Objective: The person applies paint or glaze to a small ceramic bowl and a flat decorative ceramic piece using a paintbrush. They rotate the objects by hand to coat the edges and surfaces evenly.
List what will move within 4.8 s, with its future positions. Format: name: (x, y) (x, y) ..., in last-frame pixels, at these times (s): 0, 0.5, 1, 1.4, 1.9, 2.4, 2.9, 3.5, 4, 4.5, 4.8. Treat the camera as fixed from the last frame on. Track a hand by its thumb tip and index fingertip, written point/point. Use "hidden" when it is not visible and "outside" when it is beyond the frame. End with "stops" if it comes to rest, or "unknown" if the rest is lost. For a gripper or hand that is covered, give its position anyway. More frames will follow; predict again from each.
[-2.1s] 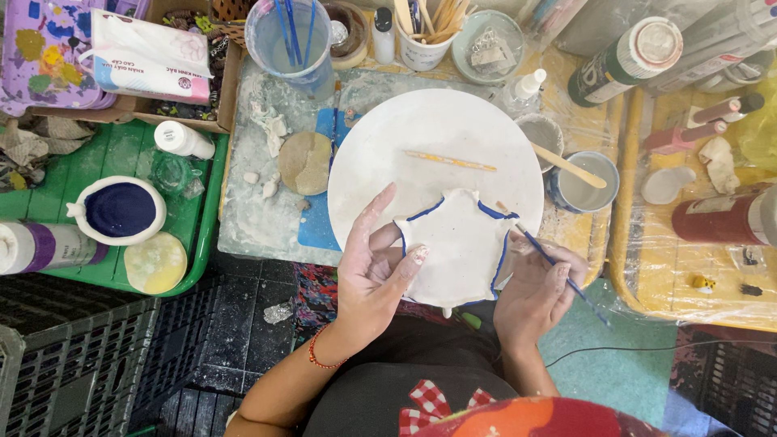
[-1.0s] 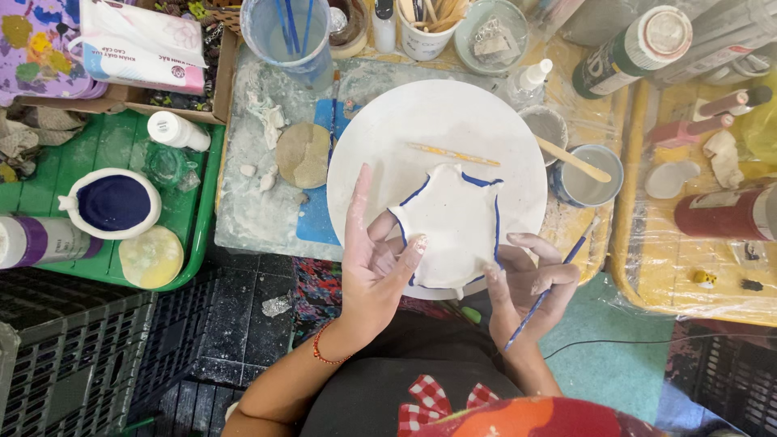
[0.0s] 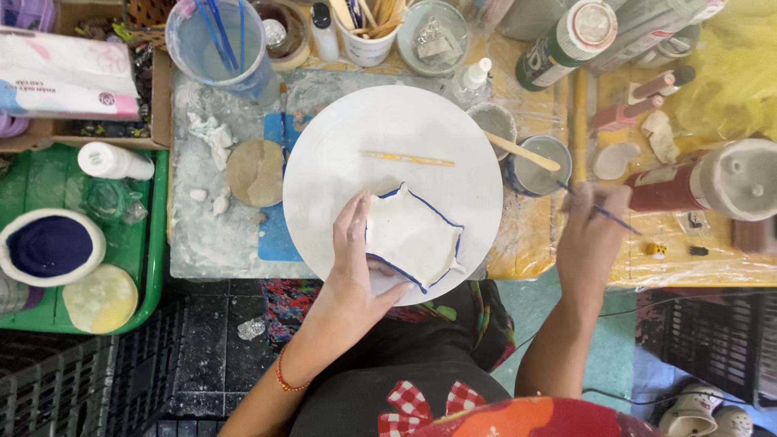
blue-handled paintbrush: (589, 204) (586, 194) (469, 253) (455, 244) (463, 248) (465, 243) (438, 238) (505, 251) (532, 264) (542, 271) (532, 271)
small clear spray bottle: (470, 84) (470, 84) (470, 84) (470, 84) (470, 84) (470, 84) (470, 84) (470, 84) (489, 74) (398, 159) (365, 249)
left hand: (408, 288)/(363, 190) (407, 277)/(367, 186) (395, 276)/(363, 186) (402, 276)/(353, 184) (406, 271)/(348, 186) (406, 272)/(349, 183) (404, 274)/(351, 186) (441, 186)/(435, 112) (496, 86)/(484, 48) (377, 152)/(404, 123) (389, 270)/(386, 188)
right hand: (588, 188)/(586, 197) (587, 181)/(579, 194) (478, 240)/(475, 246) (450, 231)/(446, 236) (466, 229)/(460, 241) (465, 224)/(459, 236) (428, 223)/(425, 229) (536, 248)/(519, 246) (548, 268)/(534, 258) (581, 276)/(557, 272) (563, 273)/(545, 271)

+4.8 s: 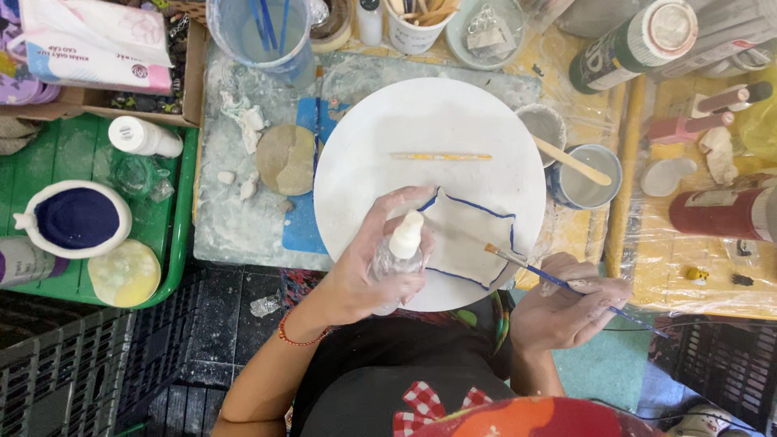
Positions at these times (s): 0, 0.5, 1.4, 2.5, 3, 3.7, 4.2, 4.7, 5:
blue-handled paintbrush: (571, 289) (567, 290) (570, 284) (541, 266) (525, 254) (578, 282) (555, 265) (513, 248) (581, 276)
left hand: (426, 284)/(426, 193) (409, 277)/(432, 237) (416, 266)/(425, 224) (411, 256)/(415, 217) (412, 257)/(415, 214) (416, 259)/(423, 220) stops
right hand: (607, 294)/(585, 290) (600, 296)/(581, 290) (594, 287)/(580, 278) (537, 246)/(529, 251) (528, 238)/(520, 244) (583, 266)/(572, 272) (566, 251)/(555, 260) (510, 234)/(507, 237) (579, 254)/(569, 263)

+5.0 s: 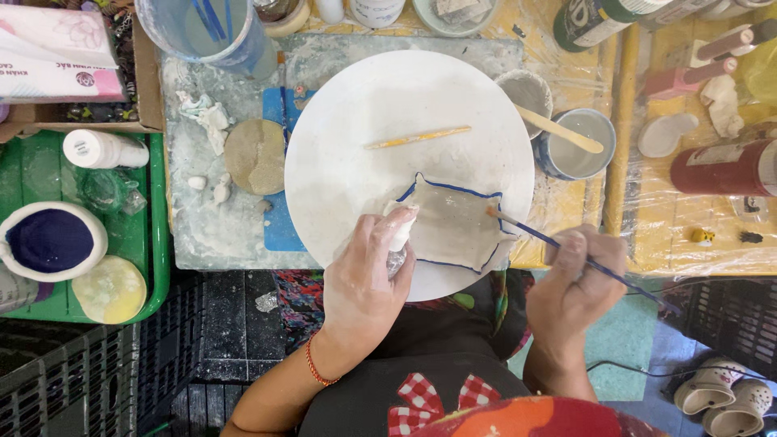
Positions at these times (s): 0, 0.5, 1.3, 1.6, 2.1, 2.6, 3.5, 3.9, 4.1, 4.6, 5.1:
blue-handled paintbrush: (578, 257) (540, 245) (572, 246) (586, 243) (547, 246) (505, 251) (490, 255) (496, 263) (483, 248) (504, 232) (557, 252)
left hand: (407, 249)/(408, 208) (409, 250)/(408, 206) (410, 252)/(412, 207) (411, 251)/(412, 208) (402, 247)/(399, 203) (401, 247)/(394, 207) (401, 253)/(395, 205) (402, 251)/(396, 205) (402, 250)/(397, 206) (402, 247)/(392, 205) (403, 248)/(407, 199)
right hand: (575, 234)/(566, 244) (530, 223)/(530, 229) (556, 224)/(558, 230) (571, 222)/(573, 227) (547, 244)/(553, 233) (482, 230)/(495, 229) (467, 231)/(481, 234) (473, 229)/(482, 237) (465, 225)/(475, 231) (489, 220)/(487, 218) (531, 229)/(534, 234)

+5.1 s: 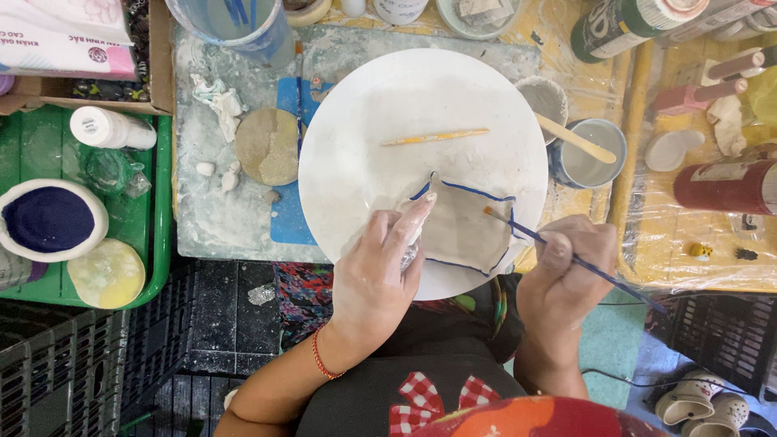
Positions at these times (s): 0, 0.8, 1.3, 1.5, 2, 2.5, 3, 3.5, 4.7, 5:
blue-handled paintbrush: (574, 259) (564, 263) (581, 284) (583, 282) (519, 251) (593, 269) (587, 258) (574, 256) (631, 284) (630, 281)
small clear spray bottle: (407, 246) (407, 247) (402, 255) (405, 254) (401, 253) (401, 252) (401, 251) (403, 251) (424, 283) (420, 277)
left hand: (416, 246)/(427, 197) (416, 248)/(424, 198) (412, 259)/(424, 210) (411, 254)/(422, 209) (411, 253)/(416, 205) (410, 251)/(416, 205) (411, 250)/(417, 203) (411, 250)/(419, 203) (441, 279)/(457, 246) (437, 273)/(442, 240)
right hand: (551, 234)/(550, 239) (544, 233)/(551, 245) (581, 280)/(578, 266) (584, 279)/(582, 263) (507, 234)/(507, 233) (581, 240)/(568, 257) (577, 232)/(568, 247) (564, 233)/(558, 245) (643, 284)/(629, 274) (641, 281)/(624, 273)

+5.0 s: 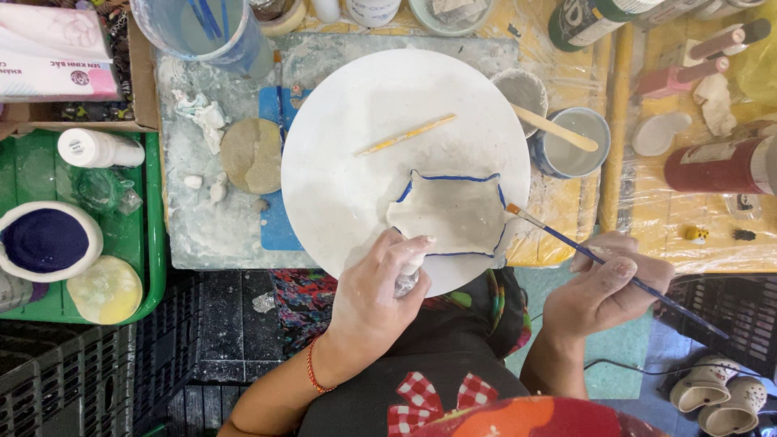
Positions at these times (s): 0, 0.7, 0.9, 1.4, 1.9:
blue-handled paintbrush: (617, 271) (613, 268) (616, 271) (618, 277) (559, 253)
left hand: (424, 272)/(424, 239) (421, 269)/(419, 235) (418, 268)/(407, 239) (418, 269)/(408, 237) (416, 262)/(408, 229)
right hand: (627, 270)/(611, 263) (626, 262)/(607, 261) (634, 267)/(611, 262) (624, 272)/(605, 264) (572, 251)/(562, 244)

